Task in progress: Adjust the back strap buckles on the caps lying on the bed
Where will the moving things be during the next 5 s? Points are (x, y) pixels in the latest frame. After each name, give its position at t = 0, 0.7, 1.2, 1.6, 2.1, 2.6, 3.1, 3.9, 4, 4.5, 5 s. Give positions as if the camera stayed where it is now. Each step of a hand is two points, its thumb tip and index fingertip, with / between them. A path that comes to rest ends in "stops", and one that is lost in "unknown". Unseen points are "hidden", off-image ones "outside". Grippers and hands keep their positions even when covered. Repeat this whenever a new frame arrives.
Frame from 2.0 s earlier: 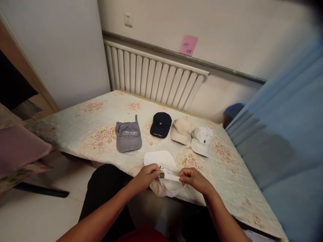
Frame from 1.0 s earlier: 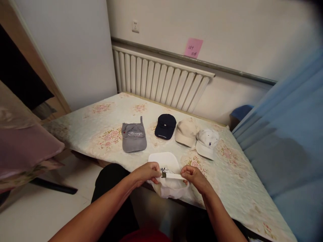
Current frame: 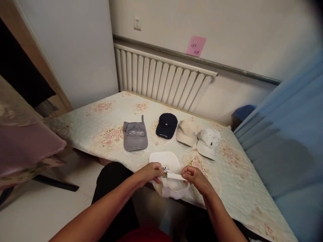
left hand: (166, 173)/(161, 175) (165, 175)/(161, 175) (166, 177)/(162, 177) (167, 181)/(165, 176) (166, 185)/(167, 178) (167, 184)/(170, 178) (169, 180)/(169, 178) (167, 183)/(169, 177) (167, 183)/(169, 177) (166, 183)/(167, 178) (162, 179)/(163, 174)
right hand: (182, 175)/(183, 176) (179, 177)/(178, 178) (171, 179)/(170, 181) (171, 179)/(171, 182) (171, 178)/(172, 182) (171, 179)/(172, 182) (171, 179)/(172, 183) (173, 178)/(173, 182) (173, 178)/(174, 182) (172, 179)/(173, 184) (182, 181)/(180, 180)

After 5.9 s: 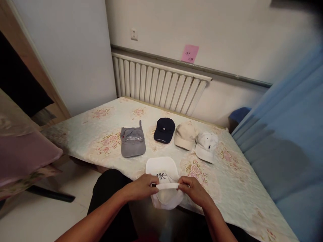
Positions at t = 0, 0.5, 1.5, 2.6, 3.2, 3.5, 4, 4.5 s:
white CK baseball cap: (165, 183) (165, 183) (192, 180) (158, 155) (156, 158) (157, 160) stops
left hand: (157, 191)/(158, 192) (160, 184)/(155, 190) (178, 166)/(176, 170) (152, 142)/(155, 146) (152, 145)/(154, 149) (152, 146)/(152, 150) (153, 147)/(152, 150) (153, 149)/(152, 151)
right hand: (179, 187)/(181, 191) (180, 185)/(180, 190) (197, 159)/(200, 166) (150, 141)/(151, 142) (152, 145)/(152, 145) (156, 147)/(157, 146) stops

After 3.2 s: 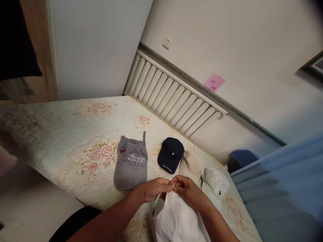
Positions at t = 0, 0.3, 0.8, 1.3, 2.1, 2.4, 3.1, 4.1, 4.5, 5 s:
white CK baseball cap: (179, 218) (180, 220) (179, 220) (176, 222) (176, 222) (177, 225) (176, 236) stops
left hand: (174, 189)/(172, 192) (175, 191)/(169, 194) (173, 192)/(169, 194) (175, 195)/(169, 196) (173, 196)/(168, 196) (173, 196)/(170, 198) (178, 199)/(178, 203) (172, 213)/(175, 204) (172, 213)/(175, 203) (174, 203)/(176, 203)
right hand: (173, 187)/(172, 187) (178, 192)/(177, 190) (178, 193)/(178, 193) (175, 195)/(174, 192) (178, 198)/(175, 194) (180, 201)/(179, 198) (190, 210)/(188, 218) (189, 214)/(183, 203) (187, 213)/(181, 208) (188, 213)/(183, 211)

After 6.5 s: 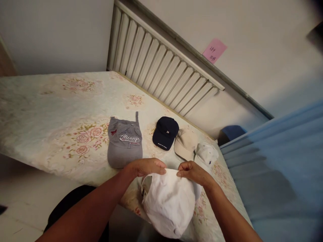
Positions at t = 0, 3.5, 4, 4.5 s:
white CK baseball cap: (171, 201) (151, 174) (158, 176) (162, 173)
right hand: (177, 174)/(181, 176) (170, 183)/(158, 184) (174, 185)/(161, 190) (177, 184)/(164, 185)

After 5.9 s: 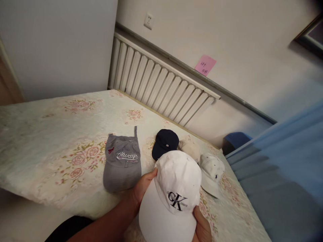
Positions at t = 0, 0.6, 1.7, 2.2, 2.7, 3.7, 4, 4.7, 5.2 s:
white CK baseball cap: (173, 197) (173, 200) (171, 207) (175, 208) (173, 205) (172, 205) (171, 207) (174, 213) (177, 214)
left hand: (159, 170)/(174, 179) (159, 170)/(174, 179) (158, 170)/(176, 178) (161, 176)/(178, 189) (159, 172)/(178, 182) (159, 174)/(176, 184) (159, 173)/(175, 181) (162, 174)/(173, 174) (162, 179)/(170, 174)
right hand: (194, 203)/(180, 198) (200, 199)/(177, 195) (202, 204)/(182, 195) (209, 205)/(183, 195) (193, 206)/(176, 202) (195, 203)/(180, 198) (196, 202)/(184, 196) (204, 206)/(197, 197) (204, 206)/(194, 196)

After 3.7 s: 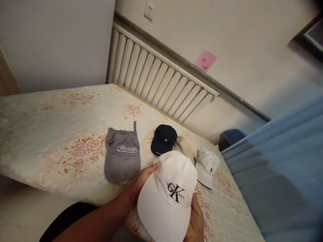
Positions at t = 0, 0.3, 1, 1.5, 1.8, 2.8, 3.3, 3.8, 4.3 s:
white CK baseball cap: (170, 193) (168, 194) (171, 199) (173, 200) (172, 197) (168, 192) (166, 191) (168, 192) (168, 195)
left hand: (157, 166)/(173, 174) (157, 164)/(173, 172) (161, 165)/(171, 165) (161, 169)/(168, 165) (160, 166)/(167, 164) (158, 162)/(165, 157) (159, 160)/(164, 154) (160, 161)/(166, 160) (157, 163)/(167, 166)
right hand: (191, 191)/(177, 187) (191, 190)/(180, 185) (198, 194)/(192, 187) (198, 194)/(190, 185) (198, 185)/(192, 178) (188, 183)/(182, 178) (179, 213)/(176, 204) (185, 213)/(181, 203) (186, 211)/(183, 201)

